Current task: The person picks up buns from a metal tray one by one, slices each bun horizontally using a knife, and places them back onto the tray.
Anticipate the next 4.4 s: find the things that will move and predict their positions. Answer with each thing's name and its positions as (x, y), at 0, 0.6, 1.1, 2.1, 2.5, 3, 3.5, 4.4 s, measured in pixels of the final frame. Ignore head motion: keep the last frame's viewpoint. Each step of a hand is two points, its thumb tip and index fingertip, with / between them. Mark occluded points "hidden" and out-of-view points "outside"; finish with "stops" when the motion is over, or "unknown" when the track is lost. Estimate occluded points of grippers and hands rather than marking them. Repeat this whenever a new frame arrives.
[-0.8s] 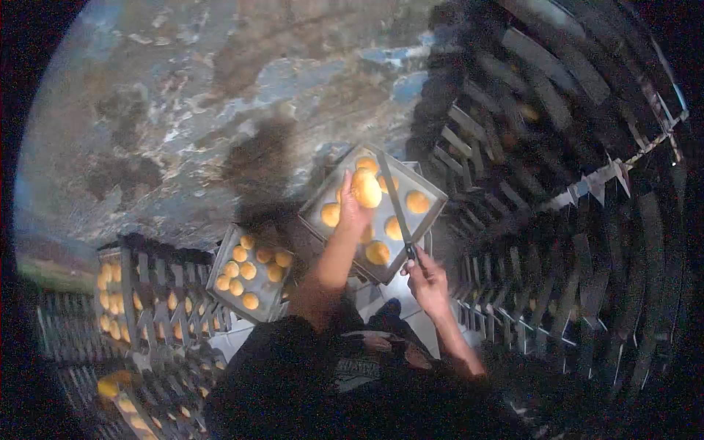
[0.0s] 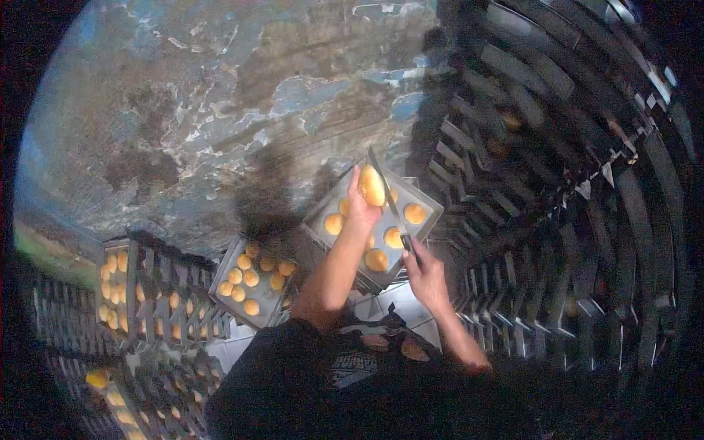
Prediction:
long knife with black handle: (395, 209) (400, 206) (401, 215) (390, 236) (385, 237) (387, 271) (415, 297) (408, 211)
round golden bun: (372, 186) (387, 205) (386, 206) (371, 204) (370, 208) (373, 219) (374, 211) hidden
round golden bun: (394, 236) (394, 236) (394, 236) (394, 236) (394, 236) (394, 236) (397, 236) (381, 184)
left hand: (357, 166)/(374, 169) (369, 181)/(385, 184) (378, 183)/(389, 184) (365, 182)/(371, 183) (361, 185)/(368, 188) (366, 202)/(371, 204) (402, 230)/(393, 224) (365, 166)/(381, 170)
right hand: (409, 256)/(411, 237) (407, 250)/(412, 231) (414, 255)/(416, 237) (404, 268)/(405, 254) (395, 261)/(396, 252) (399, 298)/(400, 295) (413, 325)/(414, 319) (416, 257)/(421, 241)

